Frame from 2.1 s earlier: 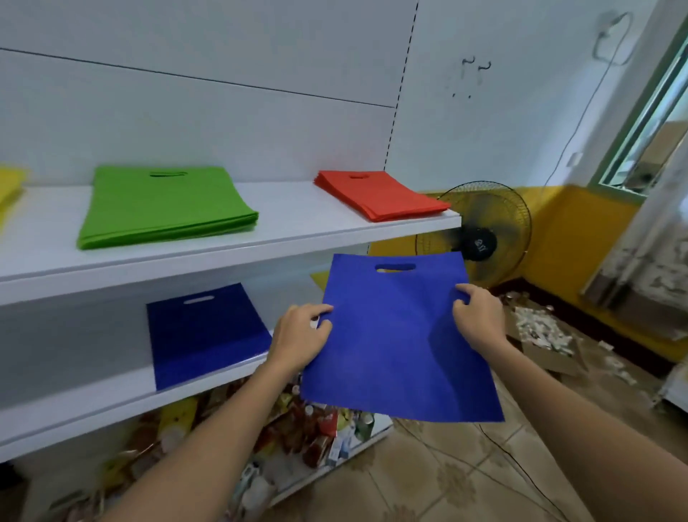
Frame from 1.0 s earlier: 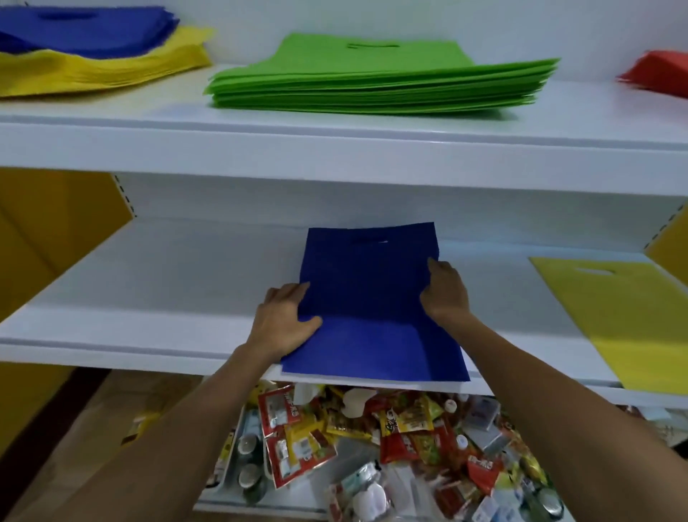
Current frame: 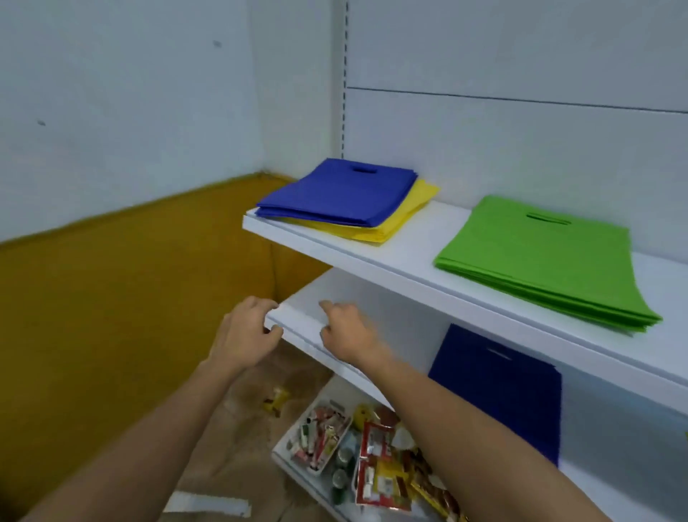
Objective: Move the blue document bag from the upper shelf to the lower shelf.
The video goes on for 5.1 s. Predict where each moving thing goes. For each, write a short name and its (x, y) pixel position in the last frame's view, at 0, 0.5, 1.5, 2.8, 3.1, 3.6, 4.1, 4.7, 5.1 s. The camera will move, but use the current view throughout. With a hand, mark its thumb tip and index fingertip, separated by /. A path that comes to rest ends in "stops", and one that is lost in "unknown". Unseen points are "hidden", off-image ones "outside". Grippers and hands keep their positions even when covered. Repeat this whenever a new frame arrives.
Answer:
blue document bag: (342, 190) (342, 190) (342, 190) (341, 190) (356, 182) (487, 291) hidden outside (510, 423)
left hand: (279, 321)/(277, 299) (87, 256)/(84, 228) (289, 176)/(297, 162) (300, 169)/(303, 158) (307, 162)/(320, 155) (423, 234)/(449, 221) outside outside/(572, 484) (460, 406)/(455, 377)
right hand: (329, 323)/(324, 301) (176, 225)/(174, 191) (361, 159)/(370, 142) (380, 183)/(392, 158) (408, 172)/(423, 159) (656, 327)/outside unknown

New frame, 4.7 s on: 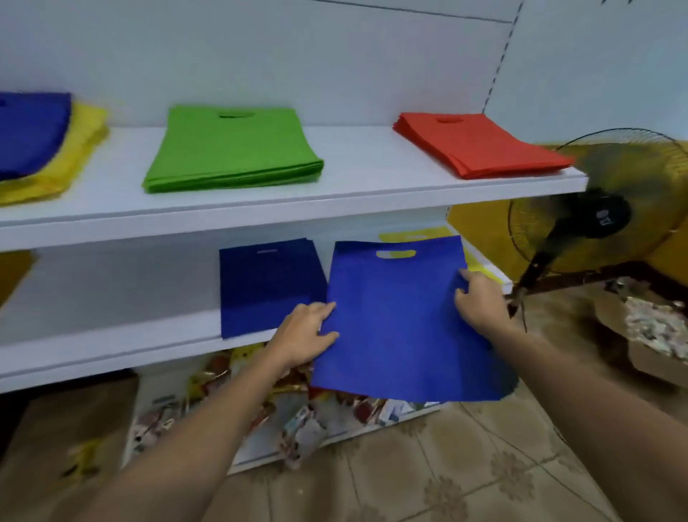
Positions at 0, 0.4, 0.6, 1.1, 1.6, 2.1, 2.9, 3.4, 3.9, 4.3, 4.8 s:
blue document bag: (402, 320) (291, 291) (281, 289) (272, 288) (265, 287) stops
blue document bag: (27, 132) (27, 132) (27, 132) (27, 132) (27, 132) (27, 132) (27, 132) (27, 132) (27, 132) outside outside
left hand: (337, 327)/(333, 297) (251, 304)/(239, 287) (240, 307)/(228, 289) (235, 304)/(222, 287) (184, 310)/(173, 299) outside unknown
right hand: (463, 290)/(464, 267) (340, 262)/(339, 241) (319, 264)/(320, 240) (313, 275)/(311, 262) (273, 275)/(266, 256) outside outside outside outside/(29, 105) (10, 136)/(40, 134) (13, 134)/(25, 128)

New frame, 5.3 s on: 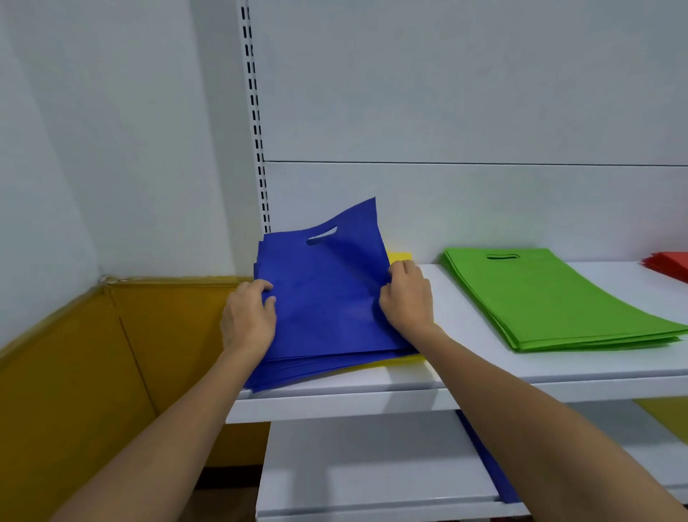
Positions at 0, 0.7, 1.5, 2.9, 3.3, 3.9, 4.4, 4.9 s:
blue document bag: (326, 291) (501, 304) outside (522, 432) (493, 455) stops
left hand: (271, 294)/(266, 280) (408, 284)/(412, 261) outside (492, 448)/(470, 432) (513, 479)/(501, 453) unknown
right hand: (396, 285)/(394, 276) (614, 290)/(605, 279) outside (560, 417)/(553, 408) (612, 435)/(594, 407) outside (157, 444)/(144, 365) (408, 239)/(408, 211)

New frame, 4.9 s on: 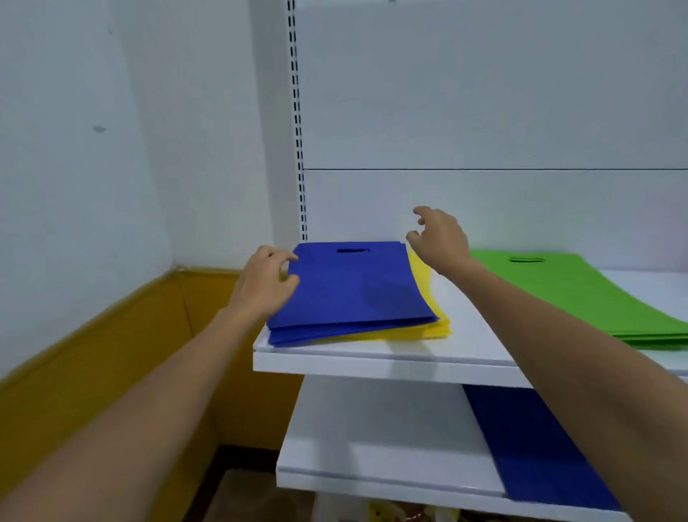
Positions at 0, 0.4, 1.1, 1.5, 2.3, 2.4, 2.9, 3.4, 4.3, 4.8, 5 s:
blue document bag: (353, 284) (353, 284) (350, 283) (351, 279) (346, 278) (342, 283) (357, 297) (357, 293) (373, 275) outside outside
left hand: (292, 274)/(296, 256) (317, 273)/(299, 268) (307, 268)/(302, 273) (301, 267)/(298, 262) (300, 261)/(287, 255) (294, 259)/(286, 253) (302, 275)/(303, 262) (300, 283)/(309, 265) (318, 263)/(320, 256) (569, 324)/(588, 313) outside
right hand: (414, 231)/(417, 208) (411, 257)/(420, 251) (405, 270)/(415, 278) (407, 271)/(412, 279) (403, 254)/(405, 234) (400, 256)/(396, 239) (414, 276)/(417, 266) (414, 286)/(414, 272) (445, 255)/(448, 235) outside unknown

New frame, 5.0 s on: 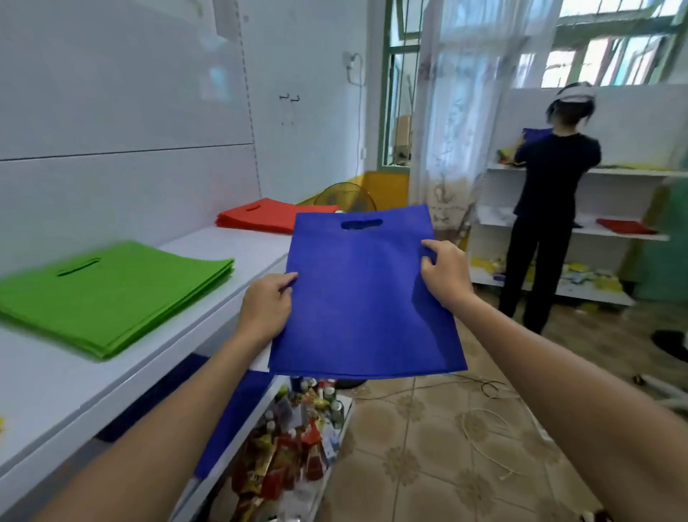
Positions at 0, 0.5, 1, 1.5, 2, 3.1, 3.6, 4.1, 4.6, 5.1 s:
blue document bag: (363, 293) (463, 249) (367, 259) (304, 350) (265, 391) (206, 398) (192, 397) stops
left hand: (286, 288)/(292, 271) (405, 243)/(408, 233) (321, 258)/(320, 248) (279, 384)/(264, 374) (241, 435)/(213, 429) (198, 426)/(157, 431) outside unknown
right hand: (428, 255)/(425, 240) (515, 222)/(511, 211) (398, 225)/(392, 217) (324, 314)/(314, 311) (270, 343)/(258, 336) (236, 369)/(228, 355) (194, 430)/(152, 437) unknown

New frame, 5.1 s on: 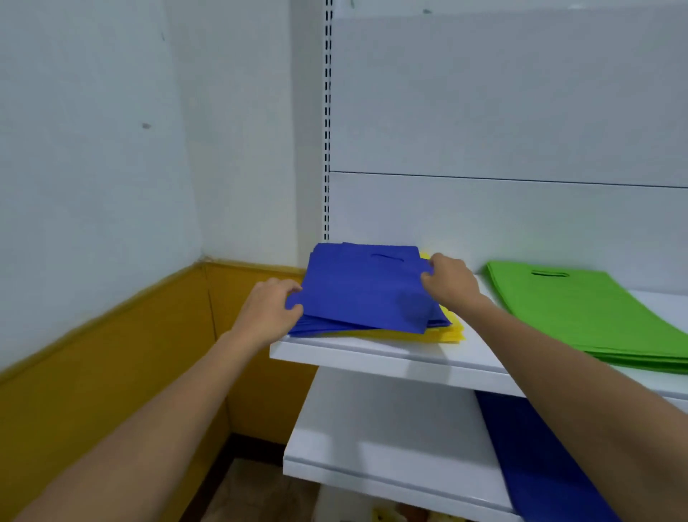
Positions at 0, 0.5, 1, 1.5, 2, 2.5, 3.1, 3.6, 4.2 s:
blue document bag: (365, 286) (373, 290) (367, 288) (367, 287) (364, 285) (364, 289) (364, 295) (370, 302) (374, 299)
left hand: (301, 297)/(300, 281) (331, 292)/(321, 270) (329, 282)/(312, 276) (327, 274)/(317, 272) (323, 288)/(311, 271) (317, 271)/(296, 260) (303, 276)/(306, 271) (307, 276)/(310, 271) (314, 274)/(318, 268)
right hand: (431, 273)/(433, 269) (424, 296)/(431, 290) (416, 283)/(425, 282) (421, 282)/(424, 279) (419, 283)/(423, 282) (421, 284)/(428, 290) (416, 271)/(419, 267) (427, 282)/(426, 274) (433, 276)/(431, 268)

